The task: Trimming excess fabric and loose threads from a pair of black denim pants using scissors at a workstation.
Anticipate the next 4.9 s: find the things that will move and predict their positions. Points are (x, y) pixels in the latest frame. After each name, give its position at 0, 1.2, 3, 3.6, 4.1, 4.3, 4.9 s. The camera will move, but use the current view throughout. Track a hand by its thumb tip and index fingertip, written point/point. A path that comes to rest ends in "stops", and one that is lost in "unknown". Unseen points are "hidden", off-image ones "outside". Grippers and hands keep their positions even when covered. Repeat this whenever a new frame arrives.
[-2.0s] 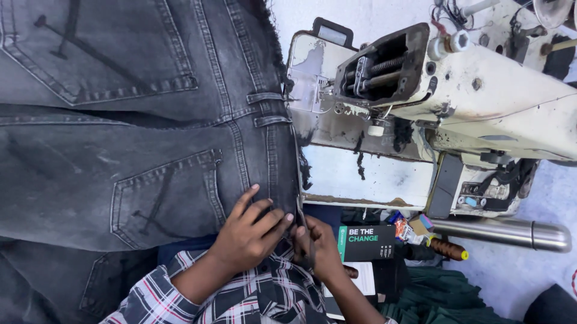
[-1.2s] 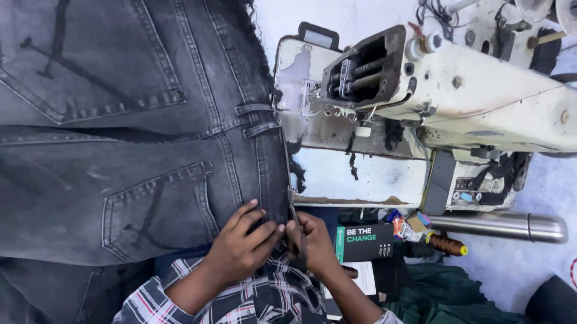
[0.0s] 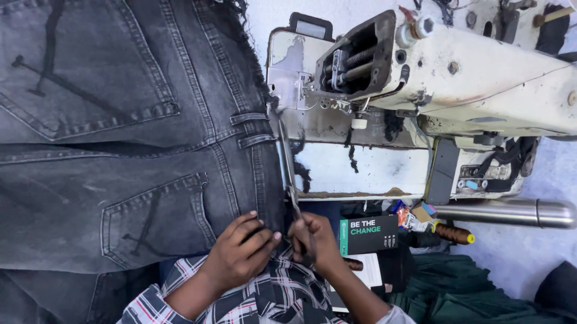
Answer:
large metal scissors: (292, 193) (293, 236) (289, 226) (290, 226) (289, 222) (289, 222) (302, 232)
left hand: (269, 251)/(278, 236) (265, 189)/(262, 156) (276, 197)/(262, 155) (276, 197)/(262, 155) (275, 197)/(261, 156) (276, 197)/(262, 156) (277, 202)/(264, 163)
right hand: (293, 220)/(292, 236) (288, 264)/(296, 265) (283, 253)/(289, 266) (283, 254)/(289, 268) (283, 249)/(286, 263) (284, 250)/(288, 266) (312, 261)/(307, 271)

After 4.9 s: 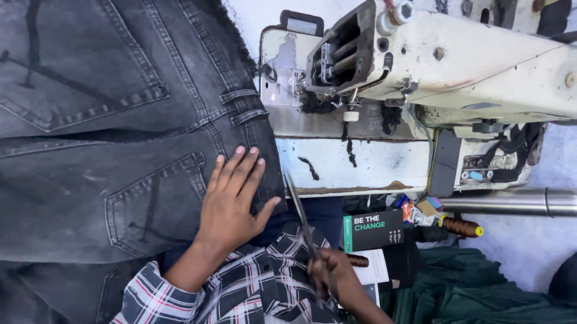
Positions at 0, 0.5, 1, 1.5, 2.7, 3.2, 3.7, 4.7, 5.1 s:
black denim jeans: (133, 140) (137, 143) (140, 144) (131, 139) (104, 148) (148, 227) (35, 263) (141, 111) (144, 105)
large metal scissors: (306, 229) (293, 231) (293, 230) (359, 173) (386, 146) stops
left hand: (276, 200)/(261, 160) (276, 197)/(261, 161) (279, 196)/(260, 159) (251, 208)/(244, 197) (249, 240)/(251, 220) (206, 174)/(241, 153) (187, 171)/(191, 137) (263, 106)/(260, 66) (257, 82)/(257, 1)
right hand: (317, 259)/(312, 269) (291, 262)/(296, 274) (292, 260)/(296, 272) (350, 194)/(349, 210) (245, 133)/(251, 133) unknown

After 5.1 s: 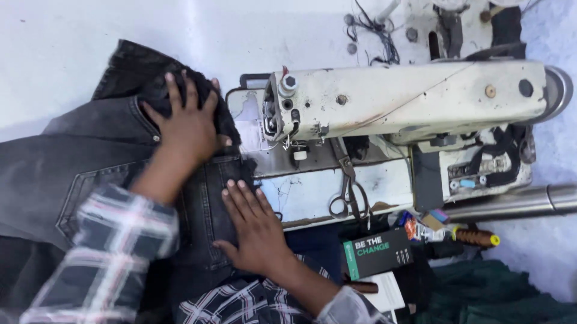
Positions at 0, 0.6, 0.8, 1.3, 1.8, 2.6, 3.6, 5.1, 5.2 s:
black denim jeans: (131, 180) (133, 197) (139, 197) (154, 192) (157, 193) (143, 200) (140, 202) (126, 204) (126, 204)
large metal scissors: (347, 178) (347, 178) (344, 172) (354, 203) (303, 270) (289, 246) (287, 240) (281, 233) (279, 234)
left hand: (228, 138)/(214, 77) (264, 239)/(255, 203) (268, 260)/(259, 229) (258, 254)/(261, 234) (262, 256)/(264, 238) (261, 259)/(262, 240) (258, 261)/(260, 244) (233, 186)/(237, 164) (229, 175)/(233, 153)
right hand: (215, 241)/(226, 191) (303, 200)/(311, 173) (342, 196)/(350, 176) (355, 227)/(352, 238) (314, 305)/(313, 305) (292, 275)/(297, 285) (287, 268)/(292, 278) (284, 258)/(284, 272) (284, 257)/(283, 272)

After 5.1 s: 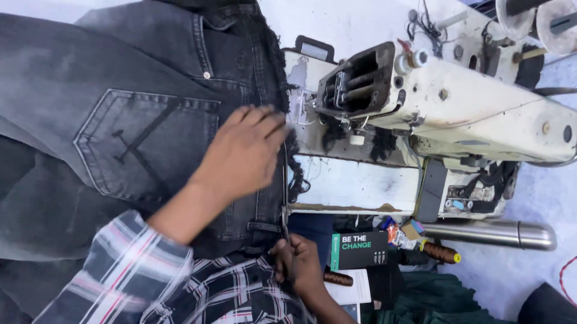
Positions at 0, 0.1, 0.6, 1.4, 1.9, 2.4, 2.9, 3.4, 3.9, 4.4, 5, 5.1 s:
black denim jeans: (144, 144) (144, 144) (147, 142) (145, 144) (146, 143) (146, 148) (147, 152) (145, 153) (155, 138) (161, 145) (159, 142) (156, 142)
large metal scissors: (285, 214) (283, 215) (281, 210) (281, 205) (280, 206) (279, 203) (278, 199) (281, 209) (295, 236) (295, 251) (280, 209) (279, 210)
left hand: (272, 156)/(281, 133) (269, 143)/(279, 120) (265, 136)/(273, 124) (263, 133)/(266, 126) (266, 135)/(267, 127) (266, 143)/(270, 128) (266, 149)/(269, 133) (265, 148)/(269, 134) (263, 155)/(268, 140) (248, 233)/(269, 186) (274, 246)/(269, 189) (271, 204)/(266, 172)
right hand: (279, 239)/(275, 254) (280, 239)/(275, 254) (277, 236)/(271, 250) (275, 229)/(272, 244) (274, 231)/(273, 249) (273, 225)/(269, 242) (269, 219)/(266, 235) (281, 236)/(271, 252) (298, 260)/(290, 275) (304, 273)/(297, 287) (280, 230)/(272, 242) (278, 229)/(273, 244)

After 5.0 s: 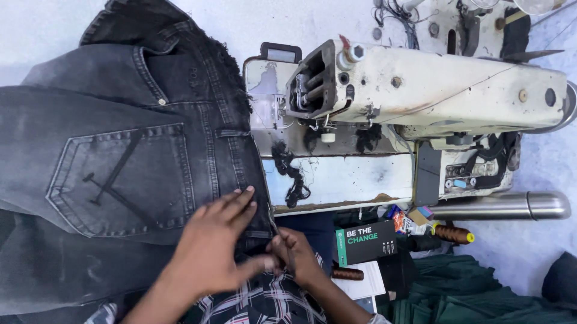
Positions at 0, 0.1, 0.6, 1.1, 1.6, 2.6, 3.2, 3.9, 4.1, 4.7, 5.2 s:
large metal scissors: (272, 216) (271, 217) (271, 218) (268, 216) (266, 208) (276, 236) (278, 234) (275, 236) (275, 231) (275, 227) (273, 225)
left hand: (261, 255)/(250, 200) (252, 214)/(245, 183) (244, 169)/(241, 137) (238, 167)/(239, 138) (236, 167)/(240, 137) (252, 182)/(238, 123) (253, 195)/(236, 123) stops
right hand: (273, 236)/(269, 250) (272, 236)/(270, 251) (272, 242)/(273, 259) (264, 240)/(269, 255) (265, 231)/(265, 249) (280, 263)/(277, 278) (285, 262)/(281, 277) (276, 264)/(280, 283) (279, 261)/(280, 278) (279, 253)/(280, 273) (275, 251)/(279, 270)

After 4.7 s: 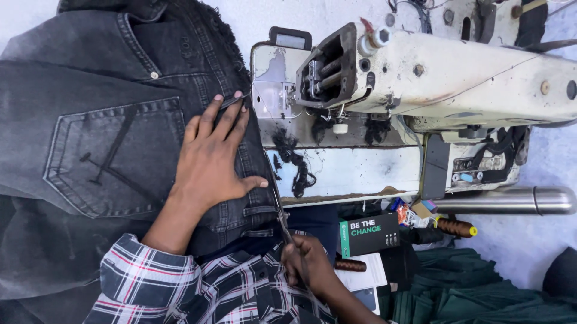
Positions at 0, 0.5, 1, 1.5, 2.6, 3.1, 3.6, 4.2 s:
black denim jeans: (132, 151) (131, 151) (134, 152) (129, 156) (121, 168) (113, 163) (121, 167) (130, 169)
large metal scissors: (282, 218) (281, 215) (289, 215) (300, 217) (378, 159) (386, 158) stops
left hand: (264, 185)/(244, 109) (263, 185)/(243, 109) (264, 184)/(244, 110) (264, 181)/(247, 116) (232, 224)/(223, 209) (183, 211)/(186, 197) (255, 261)/(247, 223) (217, 196)/(215, 152)
right hand: (286, 243)/(286, 263) (282, 242)/(286, 260) (289, 241)/(292, 257) (305, 241)/(304, 255) (359, 179)/(374, 173) (277, 209)/(272, 192) (255, 188)/(253, 185) (297, 181)/(292, 177)

